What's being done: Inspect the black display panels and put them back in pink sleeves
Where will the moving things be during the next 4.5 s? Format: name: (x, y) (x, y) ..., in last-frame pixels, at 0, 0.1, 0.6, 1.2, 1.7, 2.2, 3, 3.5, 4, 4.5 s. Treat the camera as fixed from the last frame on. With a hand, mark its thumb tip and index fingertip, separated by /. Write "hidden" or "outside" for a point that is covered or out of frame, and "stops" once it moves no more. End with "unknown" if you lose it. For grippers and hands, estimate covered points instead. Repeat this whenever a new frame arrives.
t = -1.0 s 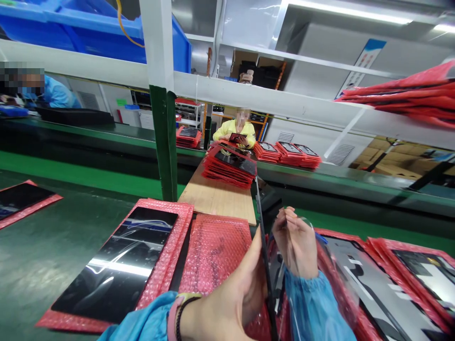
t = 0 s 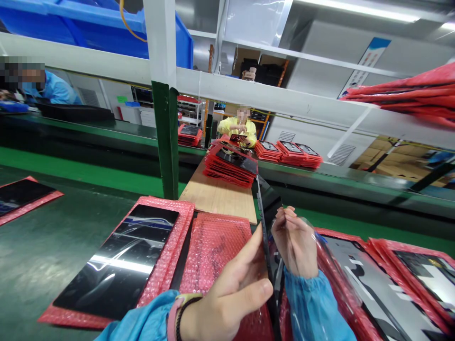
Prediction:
black display panel: (269, 256) (269, 256) (274, 257) (264, 257) (252, 234) (245, 208) (231, 222) (204, 210) (195, 214) (186, 211)
blue pen: (319, 237) (319, 237) (311, 230) (319, 231) (359, 174) (343, 157) (340, 169) (267, 287) (264, 289) (253, 276)
left hand: (275, 284)/(273, 220) (276, 283)/(272, 219) (273, 286)/(271, 220) (261, 243)/(263, 218) (231, 216)/(228, 202) (232, 220)/(236, 199) (209, 207)/(205, 191) (198, 216)/(178, 191) (188, 218)/(167, 189) (176, 224)/(151, 192)
right hand: (286, 217)/(293, 210) (286, 218)/(292, 210) (283, 215)/(292, 202) (293, 205)/(297, 197) (339, 152)/(334, 152) (325, 155)/(337, 146) (313, 151)/(307, 154) (235, 267)/(228, 277) (232, 272)/(225, 279) (223, 276)/(212, 281)

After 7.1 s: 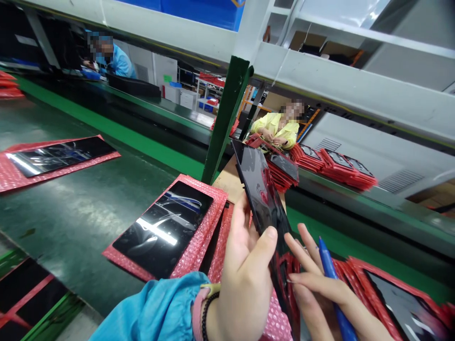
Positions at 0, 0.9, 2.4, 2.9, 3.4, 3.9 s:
black display panel: (269, 220) (268, 215) (273, 215) (275, 216) (279, 225) (292, 251)
blue pen: (336, 289) (333, 292) (320, 293) (315, 292) (308, 284) (383, 313)
left hand: (272, 222)/(248, 186) (277, 228)/(253, 187) (279, 230)/(256, 188) (283, 233)/(260, 188) (289, 234)/(267, 189) (267, 225)/(261, 200)
right hand: (295, 283)/(289, 286) (293, 280)/(288, 289) (280, 270)/(294, 234) (278, 269)/(291, 232) (280, 264)/(291, 232) (348, 279)/(351, 261)

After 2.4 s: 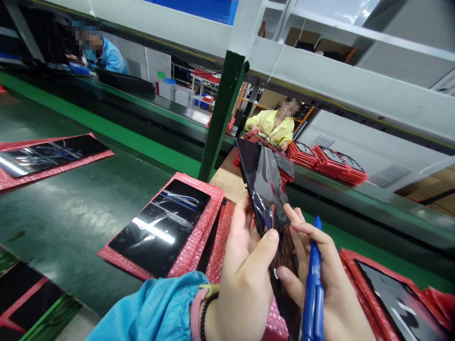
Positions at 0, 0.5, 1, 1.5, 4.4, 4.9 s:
black display panel: (269, 210) (270, 211) (275, 220) (288, 245) hidden hidden
blue pen: (314, 282) (309, 282) (302, 275) (371, 298) (329, 302) (334, 304)
left hand: (275, 225)/(252, 184) (279, 227)/(256, 184) (284, 227)/(262, 185) (263, 220)/(257, 196) unknown
right hand: (275, 262)/(289, 227) (274, 261)/(286, 226) (276, 257)/(286, 226) (340, 269)/(342, 252) (329, 301)/(300, 276) unknown

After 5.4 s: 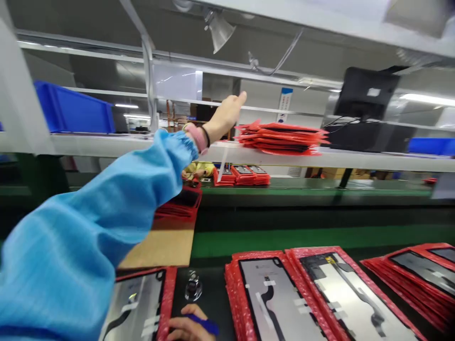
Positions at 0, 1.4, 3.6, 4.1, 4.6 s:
black display panel: (135, 307) outside (159, 253) (172, 252) (151, 250)
blue pen: (203, 325) outside hidden hidden (179, 311)
left hand: (245, 95)/(248, 104) outside (97, 299)/(114, 285) (75, 245)/(75, 253) (30, 250)/(40, 247)
right hand: (190, 319)/(184, 314) outside unknown

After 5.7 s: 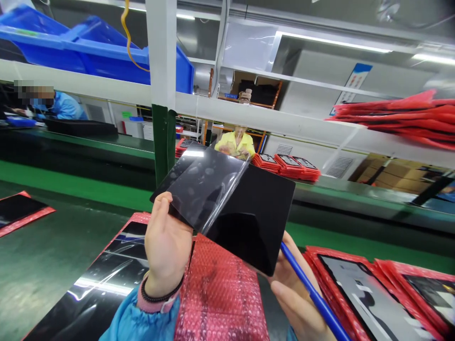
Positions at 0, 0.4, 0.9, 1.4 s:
black display panel: (226, 207) (229, 210) (228, 235) (235, 259)
blue pen: (313, 292) (325, 302) (349, 317) (368, 325)
left hand: (167, 197)/(171, 195) (169, 198)/(172, 195) (170, 199)/(172, 205) (183, 199)/(180, 210)
right hand: (276, 274)/(275, 224) (278, 269)/(273, 236) (293, 263)/(290, 267) (292, 266)/(282, 276)

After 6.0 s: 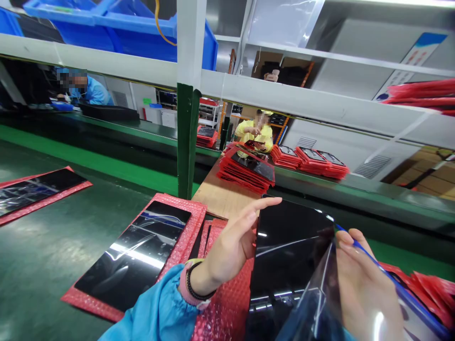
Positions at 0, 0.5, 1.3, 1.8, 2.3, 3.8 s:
black display panel: (295, 277) (274, 285) (231, 304) (212, 294) (132, 262) (133, 257)
pink bubble-wrap sleeve: (229, 301) (229, 301) (228, 312) (210, 299) (132, 267) (135, 262)
blue pen: (377, 265) (359, 281) (273, 274) (302, 263) (308, 271) (310, 311)
left hand: (258, 209)/(280, 199) (247, 220)/(253, 197) (210, 271)/(205, 261) (211, 253)/(209, 244) (141, 228)/(140, 238) unknown
right hand: (338, 244)/(351, 234) (309, 242)/(319, 234) (262, 256)/(265, 245) (291, 244)/(290, 238) (296, 247)/(296, 243) (285, 277)/(274, 284)

